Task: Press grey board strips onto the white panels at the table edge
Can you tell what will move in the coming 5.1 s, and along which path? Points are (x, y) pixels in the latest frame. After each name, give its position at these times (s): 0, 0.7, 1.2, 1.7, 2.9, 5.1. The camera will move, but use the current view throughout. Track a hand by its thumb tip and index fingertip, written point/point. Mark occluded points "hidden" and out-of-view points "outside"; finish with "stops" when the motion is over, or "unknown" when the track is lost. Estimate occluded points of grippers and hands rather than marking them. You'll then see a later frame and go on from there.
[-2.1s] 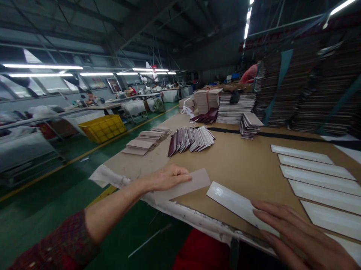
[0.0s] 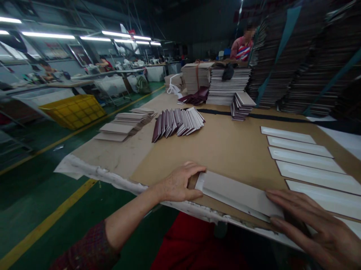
grey board strip: (240, 195) (229, 191) (226, 190) (229, 188) (230, 186) (244, 92)
white panel with dark edges: (235, 202) (230, 200) (229, 197) (229, 194) (228, 190) (244, 94)
left hand: (204, 196)/(209, 172) (205, 194)/(209, 173) (204, 190)/(210, 174) (203, 188)/(209, 178) (203, 187)/(209, 178) unknown
right hand: (274, 220)/(266, 195) (264, 216)/(256, 194) (263, 214)/(255, 193) (262, 212)/(252, 194) (260, 214)/(250, 196) (248, 105)/(252, 102)

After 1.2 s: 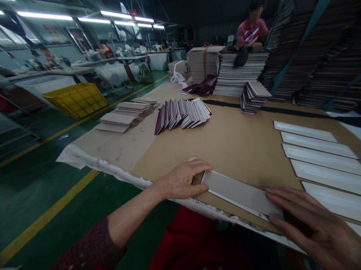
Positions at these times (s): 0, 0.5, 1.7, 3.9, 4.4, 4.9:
grey board strip: (240, 194) (243, 192) (243, 189) (260, 80) (259, 80) (273, 77)
white panel with dark edges: (239, 198) (239, 195) (239, 192) (259, 83) (258, 83) (272, 79)
right hand: (275, 218)/(267, 194) (274, 216)/(264, 195) (272, 218)/(260, 197) (262, 97)/(267, 93) (259, 98)/(263, 94) (339, 129)/(328, 121)

